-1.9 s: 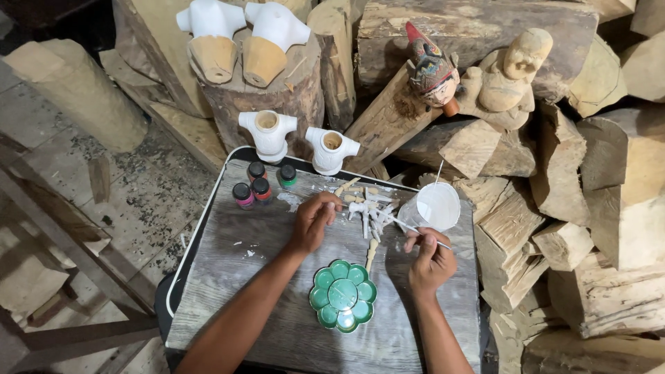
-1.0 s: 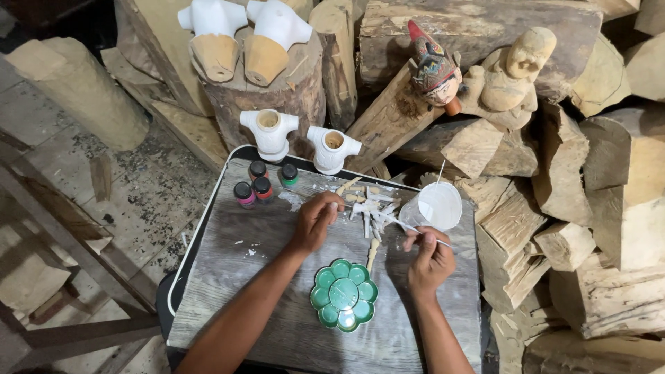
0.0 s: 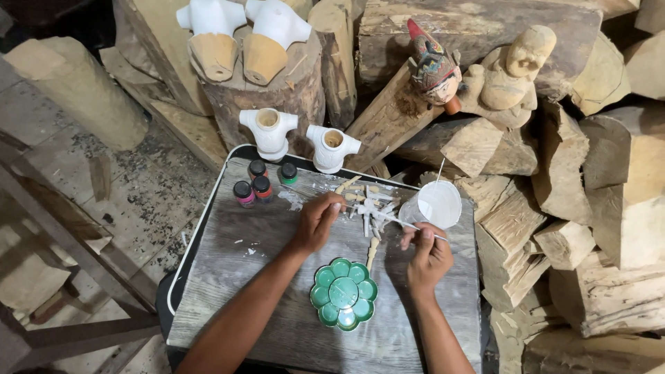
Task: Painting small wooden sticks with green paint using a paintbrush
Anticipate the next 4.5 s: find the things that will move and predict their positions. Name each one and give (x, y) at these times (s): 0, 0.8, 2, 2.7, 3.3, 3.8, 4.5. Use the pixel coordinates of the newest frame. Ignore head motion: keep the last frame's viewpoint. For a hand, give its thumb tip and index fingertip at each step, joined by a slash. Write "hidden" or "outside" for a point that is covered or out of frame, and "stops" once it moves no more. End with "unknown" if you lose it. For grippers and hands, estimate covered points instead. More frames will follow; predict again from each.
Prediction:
left hand: (335, 202)/(345, 209) (336, 203)/(346, 208) (335, 202)/(346, 207) (336, 201)/(346, 207) (335, 200)/(346, 208) (336, 202)/(347, 207) (356, 218)/(359, 219)

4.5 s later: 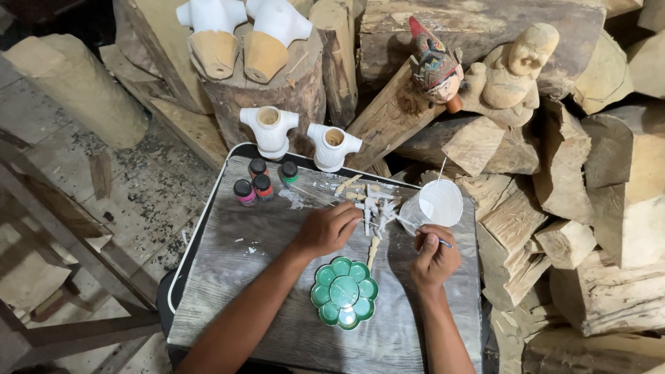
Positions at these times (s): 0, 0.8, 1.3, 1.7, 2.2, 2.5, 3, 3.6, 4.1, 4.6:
thin paintbrush: (419, 230) (406, 228) (398, 225) (400, 224) (401, 225) (399, 224) (400, 226) (387, 227) (378, 227) (377, 226)
right hand: (437, 234)/(423, 232) (414, 229)/(403, 227) (405, 227)/(395, 226) (407, 225)/(397, 225) (406, 225)/(396, 223) (404, 225)/(395, 223) (407, 229)/(398, 228) (388, 234)/(388, 231) (386, 241)/(383, 233) (386, 242)/(382, 236)

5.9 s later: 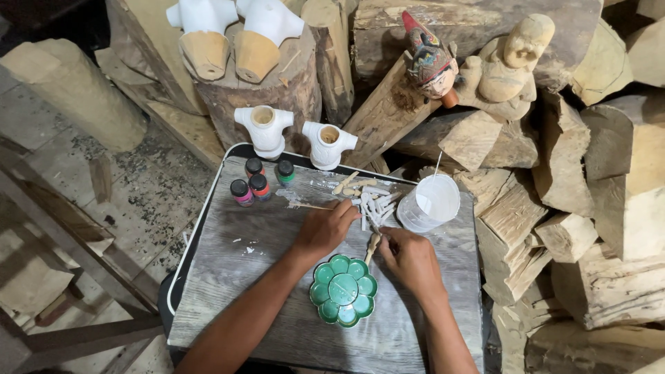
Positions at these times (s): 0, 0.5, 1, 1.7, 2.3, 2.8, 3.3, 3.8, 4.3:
thin paintbrush: (374, 226) (372, 224) (371, 221) (384, 222) (371, 227) (363, 230) (395, 212) (408, 220) (408, 218)
thin wooden skewer: (324, 209) (322, 214) (322, 209) (311, 207) (294, 207) (292, 207) (300, 209) stops
unpainted carved wooden stick: (371, 248) (371, 248) (371, 248) (371, 248) (372, 249) (368, 243) (379, 223) stops
left hand: (360, 214)/(353, 217) (359, 215)/(349, 220) (357, 211)/(349, 217) (354, 209)/(346, 212) (328, 206)/(334, 208) (326, 201)/(333, 201) (338, 204)/(344, 201) (341, 210)/(349, 208) (341, 210)/(351, 207)
right hand: (383, 240)/(379, 233) (378, 240)/(374, 231) (378, 240)/(372, 231) (396, 232)/(391, 216) (364, 246)/(381, 254) (367, 249)/(377, 252) (379, 229)/(380, 223) (380, 220)/(382, 206) (381, 219)/(383, 205)

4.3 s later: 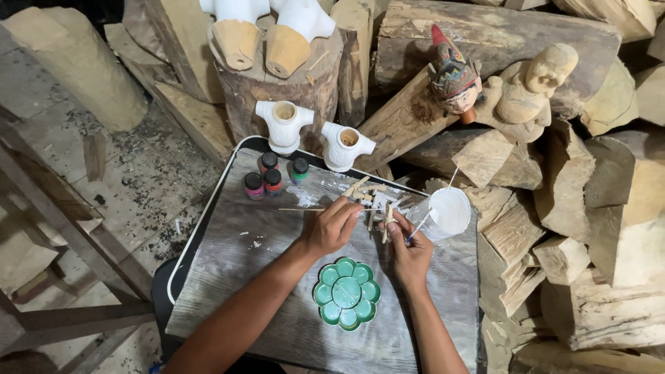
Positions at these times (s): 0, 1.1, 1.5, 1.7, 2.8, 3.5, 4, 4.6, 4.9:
thin paintbrush: (419, 225) (421, 219) (420, 220) (418, 220) (444, 256) (477, 209) (488, 218) (475, 215) (477, 211)
right hand: (391, 224)/(394, 210) (389, 225)/(391, 213) (390, 225)/(391, 212) (386, 227)/(388, 214) (429, 239)/(439, 226) (489, 242)/(483, 235) (502, 219)/(501, 218) (459, 212)/(465, 218) (477, 209)/(482, 216)

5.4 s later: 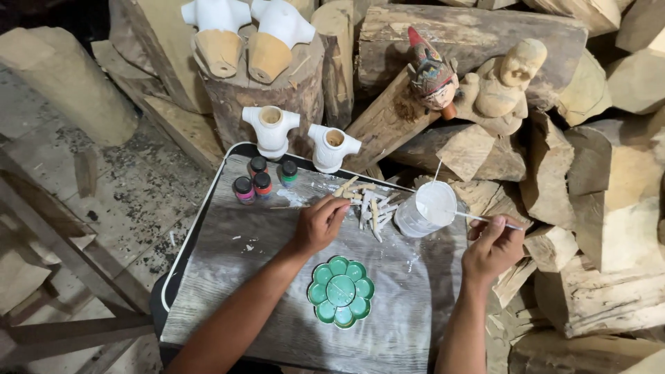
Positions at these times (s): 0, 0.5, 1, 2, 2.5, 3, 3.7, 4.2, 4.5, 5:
thin paintbrush: (478, 217) (475, 226) (485, 227) (417, 233) stops
unpainted carved wooden stick: (375, 214) (375, 215) (376, 215) (376, 218) (377, 218) (374, 211) (378, 195) stops
right hand: (506, 219)/(492, 221) (503, 230)/(483, 230) (515, 237)/(495, 230) (435, 238)/(420, 233) (434, 237)/(418, 234) (429, 237)/(416, 232) (429, 237)/(416, 234) (440, 236)/(422, 235) stops

